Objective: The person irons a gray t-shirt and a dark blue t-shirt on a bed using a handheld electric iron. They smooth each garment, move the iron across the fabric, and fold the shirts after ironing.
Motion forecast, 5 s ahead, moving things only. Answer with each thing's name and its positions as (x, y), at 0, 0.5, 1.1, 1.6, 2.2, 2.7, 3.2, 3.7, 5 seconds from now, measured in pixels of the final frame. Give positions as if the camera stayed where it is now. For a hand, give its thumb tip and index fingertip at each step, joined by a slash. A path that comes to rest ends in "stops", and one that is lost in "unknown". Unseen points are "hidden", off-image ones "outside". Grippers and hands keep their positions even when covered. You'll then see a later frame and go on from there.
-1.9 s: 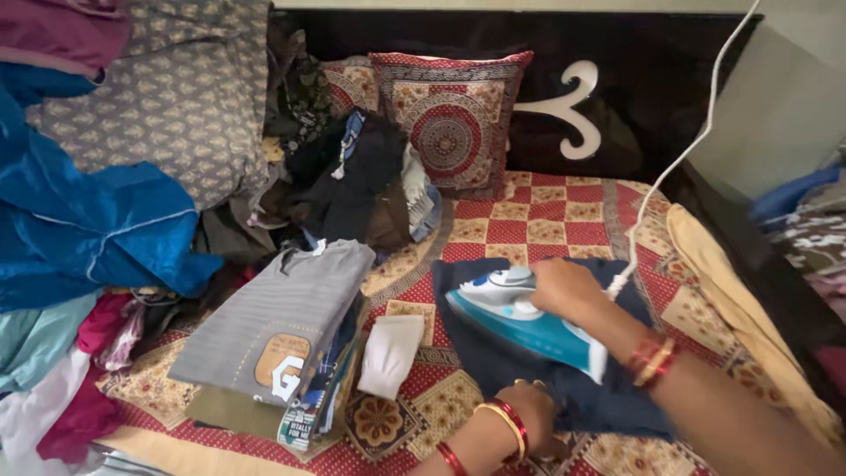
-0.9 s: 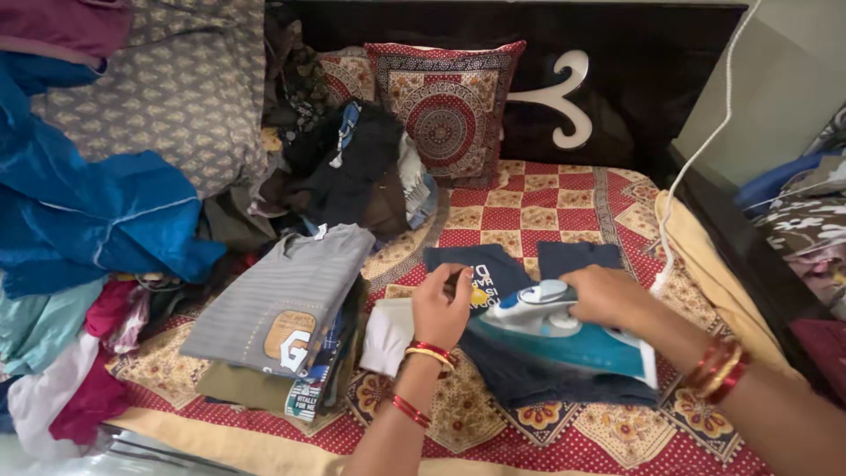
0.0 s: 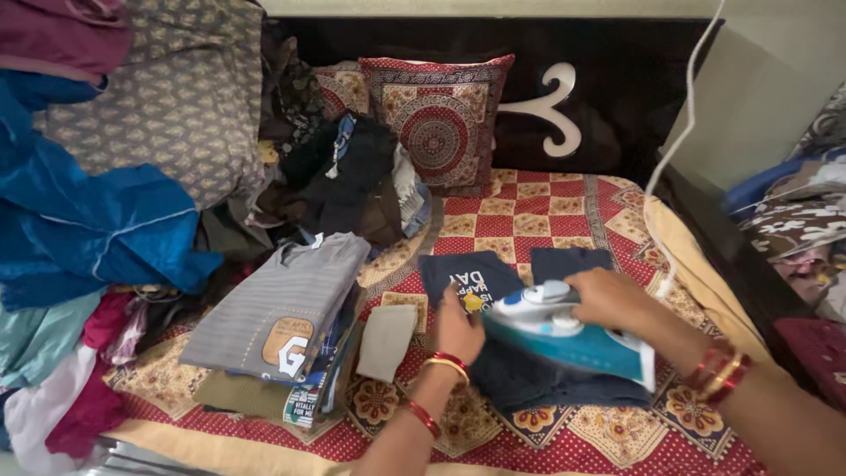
teal and white electric iron: (568, 333) (524, 269) (606, 335) (615, 279) (624, 289) (601, 287) (585, 260) (584, 309) (578, 344)
left hand: (475, 310)/(457, 282) (547, 378)/(520, 339) (551, 384)/(522, 344) (565, 404)/(554, 355) (572, 414)/(558, 356) (569, 412)/(560, 358) (566, 415)/(562, 363) (567, 419)/(566, 369) (419, 278)/(421, 263)
right hand: (572, 314)/(565, 291) (527, 244)/(537, 236) (612, 312)/(611, 295) (634, 259)/(644, 251) (635, 269)/(642, 259) (611, 265)/(623, 258) (593, 233)/(600, 224) (592, 291)/(590, 270) (591, 320)/(573, 302)

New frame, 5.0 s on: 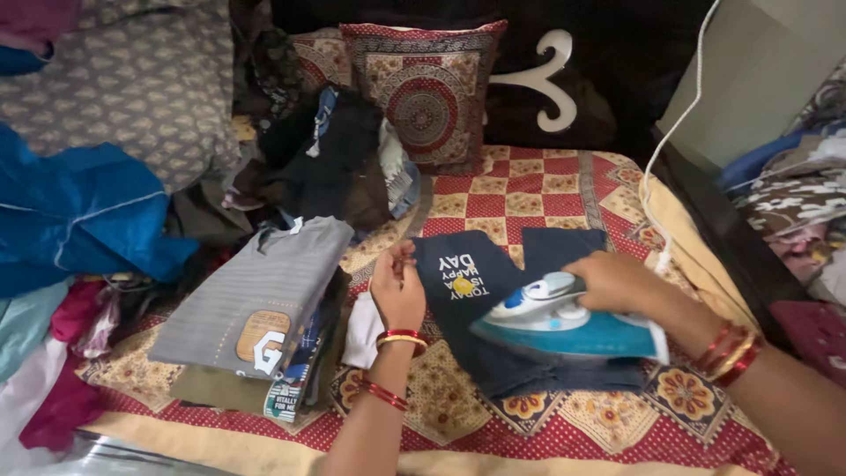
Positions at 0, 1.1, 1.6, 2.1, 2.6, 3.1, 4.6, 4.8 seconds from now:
teal and white electric iron: (568, 325) (553, 333) (623, 297) (628, 235) (648, 242) (681, 253) stops
navy blue printed shorts: (522, 315) (522, 315) (522, 315) (522, 315) (522, 315) (522, 315) (496, 296) (472, 287)
left hand: (407, 262)/(409, 246) (421, 271)/(423, 255) (542, 351)/(549, 318) (538, 356)/(547, 340) (534, 355)/(542, 340) (537, 350)/(541, 336) (467, 193)/(457, 188) (411, 205)/(403, 198)
right hand: (582, 302)/(564, 283) (565, 313)/(548, 296) (640, 273)/(640, 254) (652, 203)/(659, 203) (676, 210)/(681, 212) (624, 326)/(643, 300) (559, 353)/(564, 326) (507, 359)/(508, 337)

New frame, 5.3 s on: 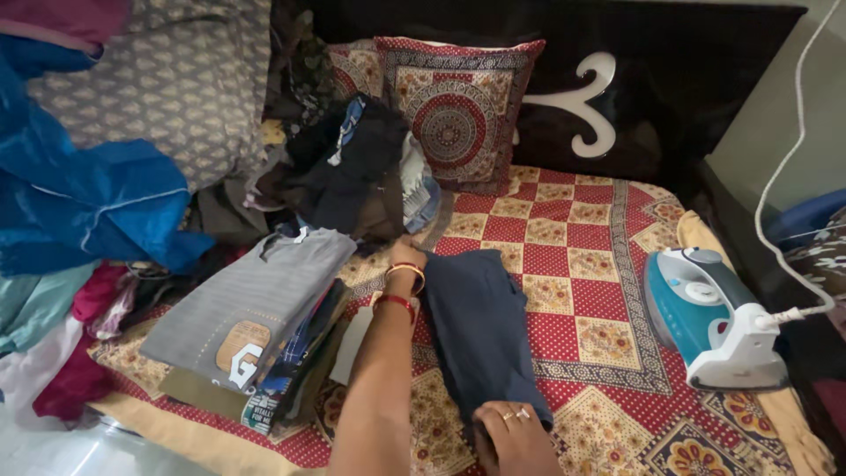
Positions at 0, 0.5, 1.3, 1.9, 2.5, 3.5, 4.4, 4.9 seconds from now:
navy blue printed shorts: (482, 333) (483, 334) (566, 339) (564, 360) (585, 387) (597, 275) (546, 330) (546, 361)
left hand: (417, 253)/(416, 245) (414, 260)/(410, 255) (514, 259)/(495, 242) (672, 360)/(669, 333) (634, 339)/(606, 323) (520, 167)/(508, 162) (470, 383)/(475, 353) (461, 431)/(464, 417)
right hand: (480, 428)/(481, 411) (475, 440)/(471, 416) (659, 383)/(669, 355) (690, 368)/(714, 375) (640, 356)/(649, 339) (725, 187)/(735, 170) (642, 415)/(639, 388) (661, 436)/(652, 428)

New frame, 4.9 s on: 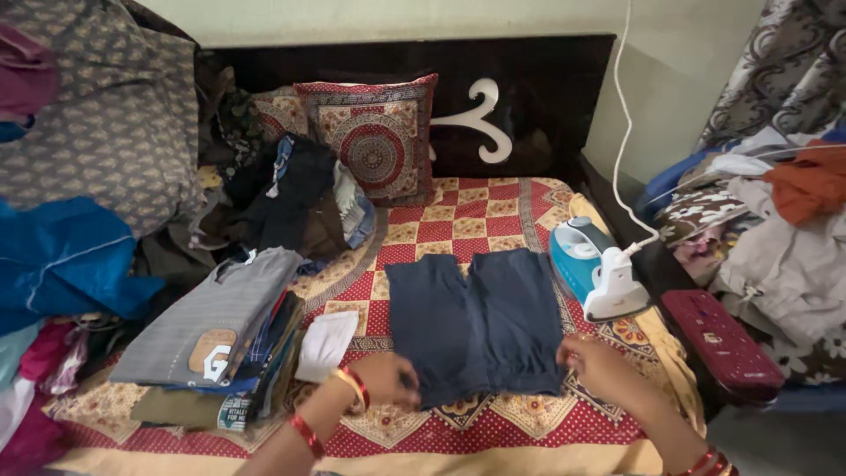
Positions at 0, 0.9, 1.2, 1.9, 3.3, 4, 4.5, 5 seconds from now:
left hand: (414, 395)/(415, 385) (386, 276)/(386, 267) (377, 280)/(375, 268) (446, 268)/(447, 264) (453, 282)/(456, 268) (462, 283)/(455, 271) (455, 277)/(452, 274) (455, 277)/(452, 271)
right hand: (568, 361)/(561, 358) (430, 439)/(414, 417) (430, 437)/(413, 415) (530, 357)/(528, 343) (521, 233)/(522, 236) (470, 243)/(478, 239) (523, 240)/(524, 243) (528, 242)/(529, 242)

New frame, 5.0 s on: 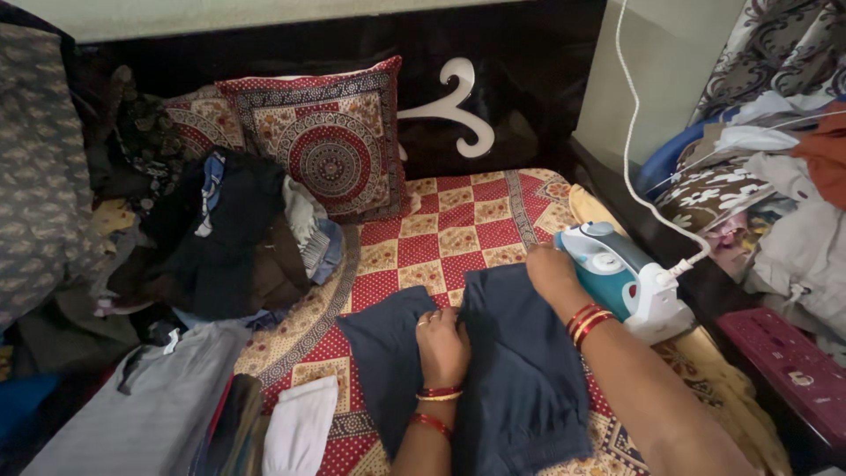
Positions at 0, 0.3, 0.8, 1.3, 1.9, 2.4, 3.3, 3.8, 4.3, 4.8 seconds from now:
navy blue printed shorts: (476, 370) (472, 374) (494, 387) (492, 393) (491, 396) (476, 387) (469, 379) (475, 381) (471, 382) (471, 387)
left hand: (460, 322)/(455, 314) (464, 324)/(457, 311) (492, 343)/(490, 333) outside/(537, 450) outside (531, 432)/(526, 396) (528, 432)/(528, 393) (531, 433)/(533, 393) (543, 440)/(541, 398) (545, 447)/(543, 424)
right hand: (538, 258)/(538, 256) (523, 316)/(522, 305) (577, 389)/(586, 375) (590, 390)/(598, 382) (595, 389)/(608, 386) (538, 333)/(540, 322) (517, 270)/(524, 264) (541, 266)/(539, 265) (534, 259)/(533, 256) (576, 367)/(572, 363)

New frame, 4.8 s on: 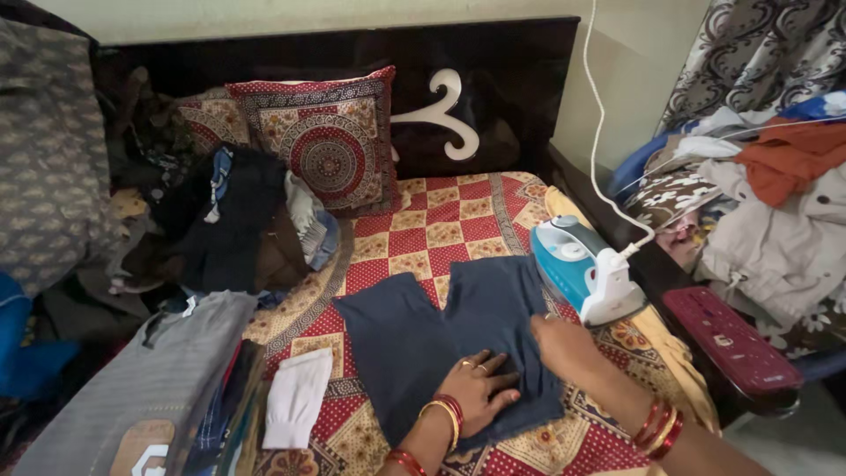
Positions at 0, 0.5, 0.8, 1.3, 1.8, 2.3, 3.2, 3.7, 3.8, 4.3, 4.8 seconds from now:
teal and white electric iron: (584, 270) (584, 270) (584, 270) (584, 270) (572, 266) (534, 336) (485, 376) (545, 340) (543, 327) (513, 268) (542, 338)
left hand: (515, 393)/(515, 378) (516, 396)/(514, 384) (515, 397)/(515, 387) (514, 401)/(513, 384) (489, 414)/(485, 381) (393, 353)/(390, 353) (357, 338)/(360, 330) (486, 416)/(494, 402) (486, 419)/(494, 403) (486, 413)/(495, 398) (486, 419)/(498, 404)
right hand: (545, 334)/(542, 331) (556, 324)/(559, 322) (529, 307)/(525, 298) (535, 292)/(534, 289) (569, 240)/(583, 232) (544, 317)/(543, 291) (490, 354)/(472, 338) (554, 316)/(555, 301) (557, 305)/(553, 292) (527, 247)/(532, 239) (548, 318)/(545, 301)

